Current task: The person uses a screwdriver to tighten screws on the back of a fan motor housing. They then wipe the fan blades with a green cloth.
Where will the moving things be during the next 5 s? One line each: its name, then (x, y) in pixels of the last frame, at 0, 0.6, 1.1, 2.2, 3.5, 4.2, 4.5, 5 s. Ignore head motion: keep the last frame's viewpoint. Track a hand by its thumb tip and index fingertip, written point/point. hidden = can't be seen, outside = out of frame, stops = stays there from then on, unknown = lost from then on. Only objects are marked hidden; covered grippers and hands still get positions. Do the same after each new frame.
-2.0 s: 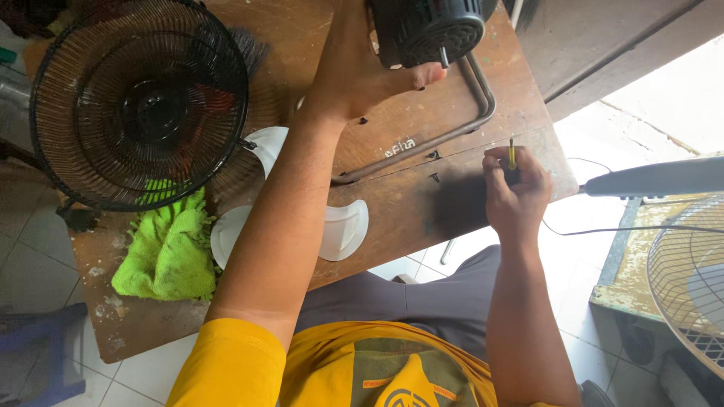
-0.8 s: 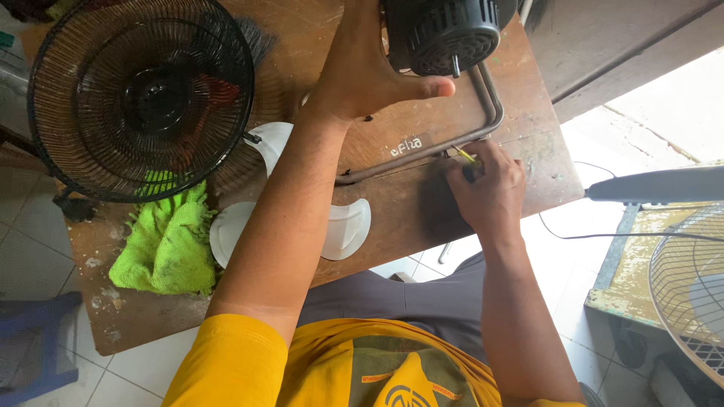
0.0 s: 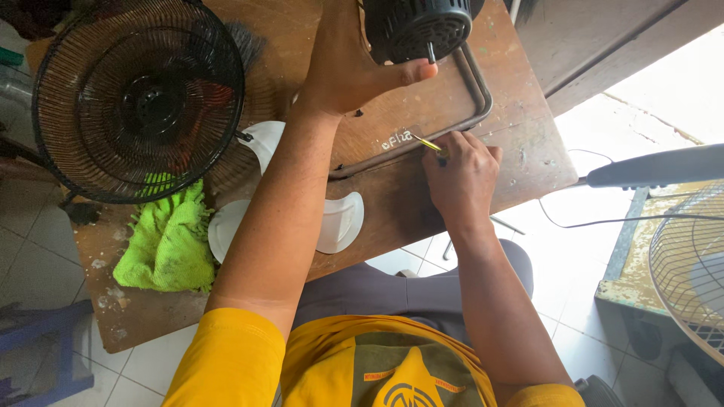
yellow screwdriver: (431, 145) (487, 148) (496, 150) (451, 150) (430, 140) (432, 108) stops
black fan motor on metal stand: (421, 25) (423, 24) outside stops
small black screw: hidden (510, 122) (538, 120) (443, 116) (425, 106) hidden hidden hidden
left hand: (432, 78)/outside (433, 72)/outside (369, 75)/(323, 7) (437, 103)/(431, 118) (427, 97)/(422, 106) (435, 68)/(424, 85) (435, 70)/(424, 90) (432, 66)/(420, 82)
right hand: (429, 152)/(437, 144) (445, 140)/(449, 140) (443, 144)/(452, 141) (459, 175)/(465, 170) (433, 162)/(434, 159) (436, 129)/(433, 132) (436, 125)/(436, 126) (433, 123)/(437, 126)

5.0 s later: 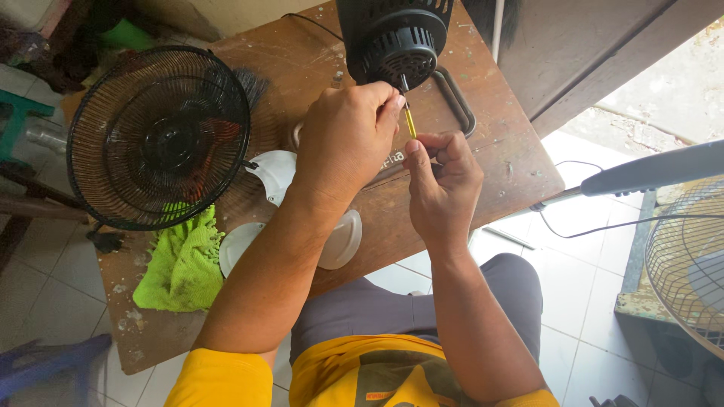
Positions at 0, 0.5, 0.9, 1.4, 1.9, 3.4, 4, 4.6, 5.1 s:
left hand: (403, 94)/(396, 108) (399, 92)/(387, 111) (396, 93)/(384, 107) (384, 96)/(344, 77) (377, 95)/(333, 66) (389, 88)/outside (394, 91)/outside stops
right hand: (411, 141)/(415, 144) (408, 141)/(413, 144) (405, 141)/(413, 143) (400, 142)/(409, 146) (401, 141)/(409, 146) (413, 130)/(432, 130) (408, 135)/(432, 140) (417, 132)/(433, 148) (410, 132)/(433, 134)

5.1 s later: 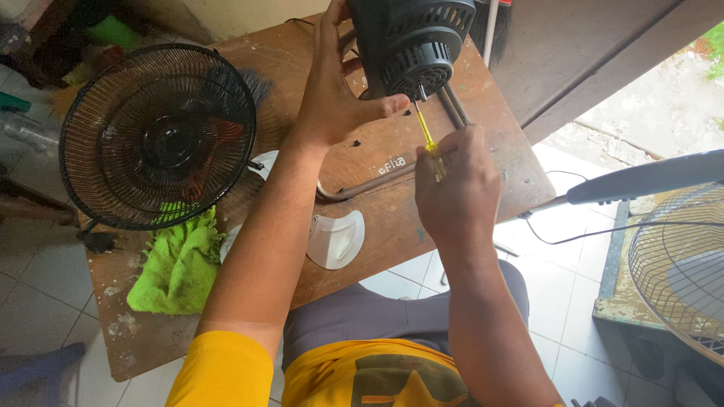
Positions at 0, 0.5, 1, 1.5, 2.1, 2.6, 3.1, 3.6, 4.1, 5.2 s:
yellow screwdriver: (428, 137) (425, 125) (429, 139) (430, 136) (429, 137) (428, 135) (425, 131) (455, 144) (462, 148) (418, 175)
left hand: (406, 108)/(345, 2) (406, 107)/(349, 2) (408, 108)/(346, 1) (409, 109)/outside (407, 107)/outside (405, 110)/outside (404, 109)/outside (341, 132)/(323, 136) (358, 146)/(338, 138) (387, 125)/(387, 121)
right hand: (422, 145)/(444, 147) (429, 139)/(441, 154) (417, 147)/(444, 152) (423, 145)/(449, 147) (418, 146)/(444, 149) (419, 140)/(441, 153) (424, 143)/(442, 159) (451, 155)/(461, 167) (459, 160)/(466, 171) (426, 193)/(434, 190)

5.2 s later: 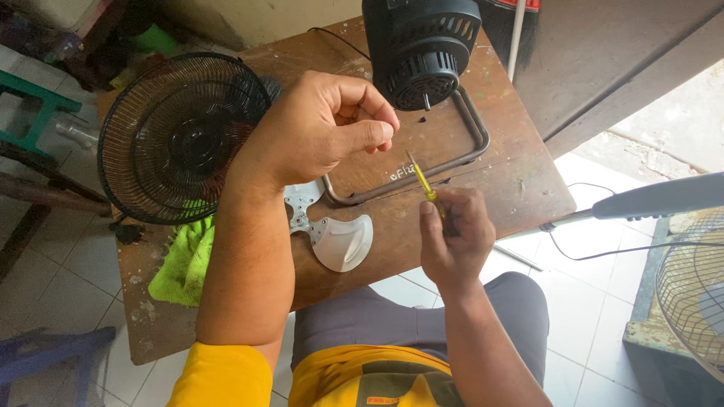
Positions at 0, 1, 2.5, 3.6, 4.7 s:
yellow screwdriver: (424, 183) (422, 163) (446, 139) (440, 140) (454, 120)
small black screw: hidden (410, 122) (440, 100) hidden hidden
left hand: (390, 135)/(391, 131) (405, 114)/(410, 117) (431, 105)/(436, 103) (426, 101)/(418, 106) (423, 105)/outside
right hand: (432, 201)/(439, 198) (428, 188)/(431, 185) (450, 161)/(455, 166) (441, 160)/(450, 163) (460, 143)/(467, 151)

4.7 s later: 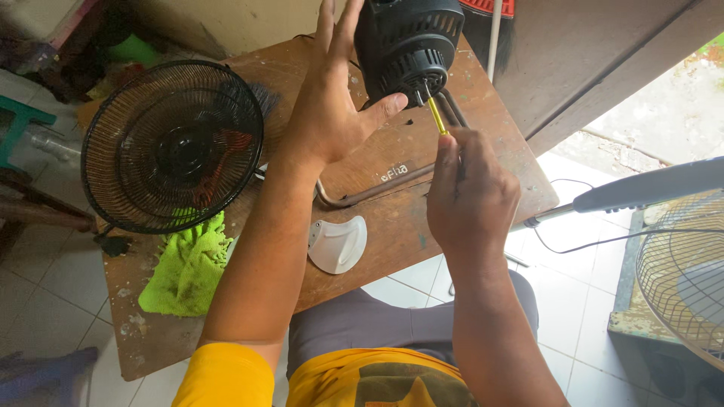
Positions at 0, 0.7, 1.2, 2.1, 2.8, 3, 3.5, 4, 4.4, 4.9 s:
right hand: (445, 141)/(452, 149) (442, 135)/(459, 142) (443, 135)/(463, 141) (444, 134)/(462, 149) (445, 129)/(464, 145) (440, 128)/(465, 138) (442, 126)/(461, 143) (450, 125)/(462, 145) (444, 127)/(462, 139) (438, 127)/(458, 141)

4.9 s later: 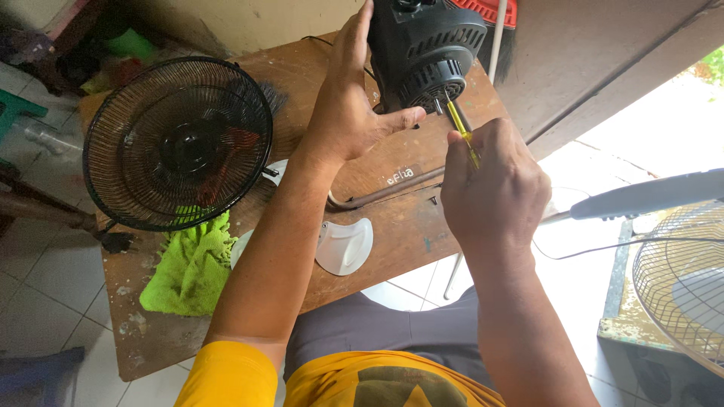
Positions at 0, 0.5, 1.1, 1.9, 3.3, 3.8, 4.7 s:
yellow screwdriver: (460, 128) (461, 118) (515, 134) (483, 146) (458, 159) (460, 158) (495, 157)
left hand: (430, 118)/outside (425, 120)/(365, 8) (487, 156)/(464, 158) (429, 134)/(426, 137) (364, 200)/(366, 191) (358, 197)/(363, 188) (382, 134)/(389, 131)
right hand: (457, 134)/(476, 149) (464, 131)/(475, 148) (513, 148)/(511, 157) (489, 167)/(495, 155) (460, 183)/(465, 169) (465, 181)/(468, 170) (490, 168)/(500, 156)

